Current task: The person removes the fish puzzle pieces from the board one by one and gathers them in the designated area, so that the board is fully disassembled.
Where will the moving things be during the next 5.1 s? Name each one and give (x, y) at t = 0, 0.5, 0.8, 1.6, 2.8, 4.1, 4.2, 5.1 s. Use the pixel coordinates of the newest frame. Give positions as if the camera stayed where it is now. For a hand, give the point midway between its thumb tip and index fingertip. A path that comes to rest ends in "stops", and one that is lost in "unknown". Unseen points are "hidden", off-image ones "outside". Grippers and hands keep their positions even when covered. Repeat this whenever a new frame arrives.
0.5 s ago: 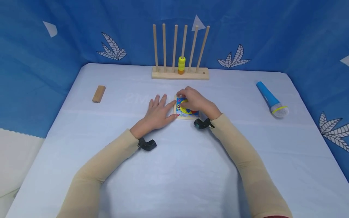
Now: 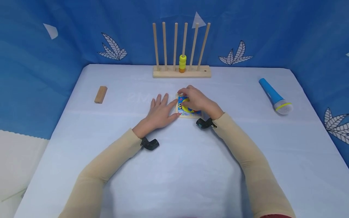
blue corner puzzle piece: (182, 99) (181, 99) (182, 100) (182, 99) (182, 98) (193, 97) (192, 97) (208, 94)
right hand: (179, 99) (179, 99) (179, 99) (179, 99) (178, 100) (191, 97) (190, 96) (207, 94)

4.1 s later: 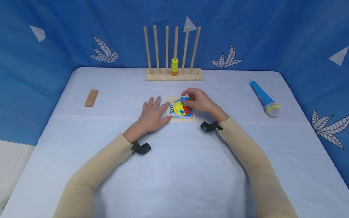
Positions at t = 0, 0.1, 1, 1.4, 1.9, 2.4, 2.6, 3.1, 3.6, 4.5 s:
blue corner puzzle piece: (185, 100) (185, 100) (200, 97) stops
right hand: (183, 100) (183, 99) (200, 96) (200, 97) (199, 98) (200, 97) (200, 97) (200, 98) (200, 94) (178, 93)

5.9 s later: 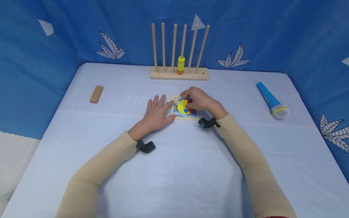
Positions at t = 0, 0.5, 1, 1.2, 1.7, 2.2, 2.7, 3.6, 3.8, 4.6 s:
yellow and blue puzzle piece: (185, 101) (185, 101) (185, 100) (185, 101) (187, 98) (208, 95) (215, 96) (213, 98) stops
right hand: (183, 101) (183, 102) (184, 102) (185, 101) (187, 98) (209, 94) (216, 94) (216, 96) stops

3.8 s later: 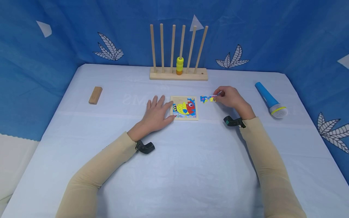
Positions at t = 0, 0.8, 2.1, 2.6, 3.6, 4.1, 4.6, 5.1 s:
right hand: (215, 96) (215, 97) (215, 98) (215, 97) (215, 96) (207, 91) (193, 92) (191, 97)

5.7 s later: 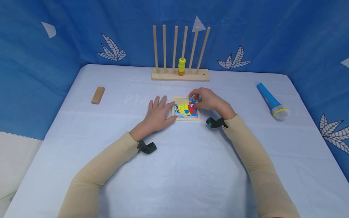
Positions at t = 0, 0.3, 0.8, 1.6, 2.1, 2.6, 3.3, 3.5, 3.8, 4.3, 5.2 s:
red and blue corner puzzle piece: (193, 102) (193, 102) (193, 102) (193, 102) (192, 101) (198, 97) (224, 97) (225, 98) (224, 100) stops
right hand: (191, 102) (192, 101) (192, 102) (192, 101) (192, 100) (198, 95) (224, 95) (225, 96) stops

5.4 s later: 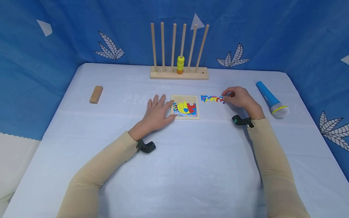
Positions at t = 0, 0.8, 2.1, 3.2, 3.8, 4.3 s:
right hand: (224, 97) (225, 94) (176, 98) (175, 104) stops

